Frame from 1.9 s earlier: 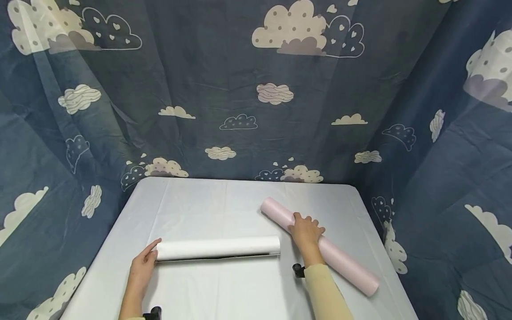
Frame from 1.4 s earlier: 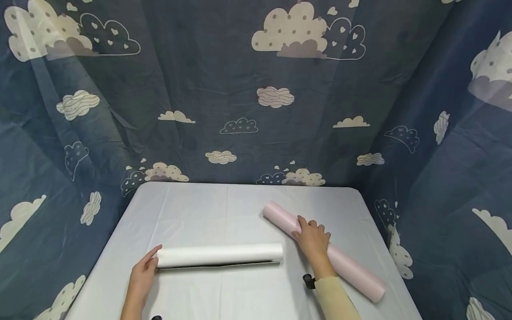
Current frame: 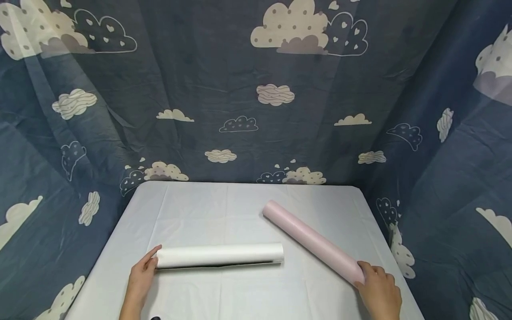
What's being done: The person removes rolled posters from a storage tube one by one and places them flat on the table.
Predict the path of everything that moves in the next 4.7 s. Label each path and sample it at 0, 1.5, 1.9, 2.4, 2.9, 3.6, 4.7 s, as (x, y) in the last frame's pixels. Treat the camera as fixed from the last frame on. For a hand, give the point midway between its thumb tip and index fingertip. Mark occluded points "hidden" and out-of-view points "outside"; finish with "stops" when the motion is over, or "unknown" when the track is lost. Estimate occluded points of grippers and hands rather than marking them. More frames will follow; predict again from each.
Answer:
pink storage tube: (322, 248) (302, 226) (296, 221) (287, 214) (275, 207) (263, 202) (250, 200)
right hand: (364, 273) (346, 242) (340, 234) (332, 224) (322, 213) (309, 204) (294, 196)

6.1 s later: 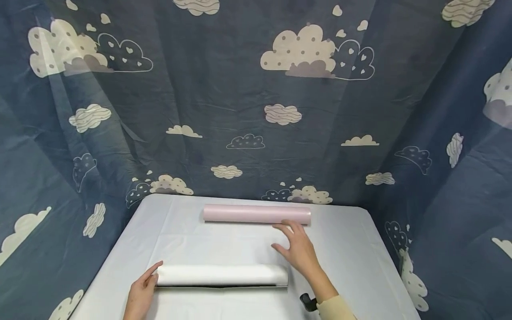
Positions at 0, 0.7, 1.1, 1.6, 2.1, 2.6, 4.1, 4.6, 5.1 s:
racing poster with white back: (222, 276) (220, 276) (220, 275) (220, 275) (220, 275) (221, 275) (237, 279) (239, 281) (241, 282)
left hand: (167, 266) (168, 267) (167, 265) (212, 271) (217, 274) (219, 273) (236, 282) (241, 282) (244, 286)
right hand: (280, 233) (262, 277) (263, 275) (262, 275) (262, 276) (263, 271) (273, 251) (272, 251) (261, 258)

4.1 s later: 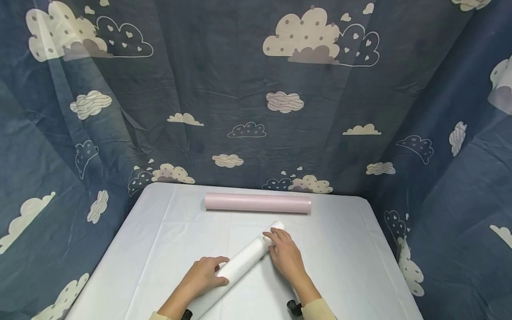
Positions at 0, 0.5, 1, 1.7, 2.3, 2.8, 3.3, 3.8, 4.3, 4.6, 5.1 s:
racing poster with white back: (238, 266) (240, 268) (242, 269) (246, 270) (249, 267) (252, 268) (253, 268) (252, 267) (256, 267) stops
left hand: (238, 269) (243, 269) (245, 272) (250, 274) (269, 269) (276, 269) (277, 269) (276, 274) (275, 273) (277, 277) (273, 272)
right hand: (274, 239) (273, 239) (263, 246) (264, 246) (261, 245) (266, 242) (268, 258) (270, 258) (276, 257) (277, 257) (283, 255)

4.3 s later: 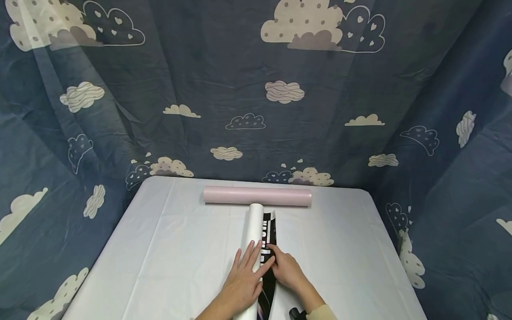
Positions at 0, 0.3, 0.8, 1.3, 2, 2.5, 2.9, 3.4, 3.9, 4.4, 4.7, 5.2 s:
left hand: (275, 267) (277, 271) (272, 267) (270, 269) (259, 257) (260, 255) (259, 259) (250, 257) (249, 248) (249, 238) (244, 237) (243, 236)
right hand: (275, 252) (277, 251) (283, 250) (292, 247) (296, 246) (298, 245) (303, 243) (308, 243) (311, 242) stops

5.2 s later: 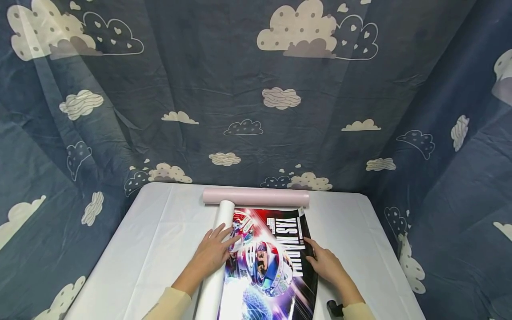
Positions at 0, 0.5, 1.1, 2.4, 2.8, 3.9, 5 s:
left hand: (242, 241) (230, 245) (229, 244) (212, 252) (205, 250) (182, 253) (171, 246)
right hand: (312, 246) (315, 246) (321, 247) (330, 249) (335, 250) (341, 261) (354, 254)

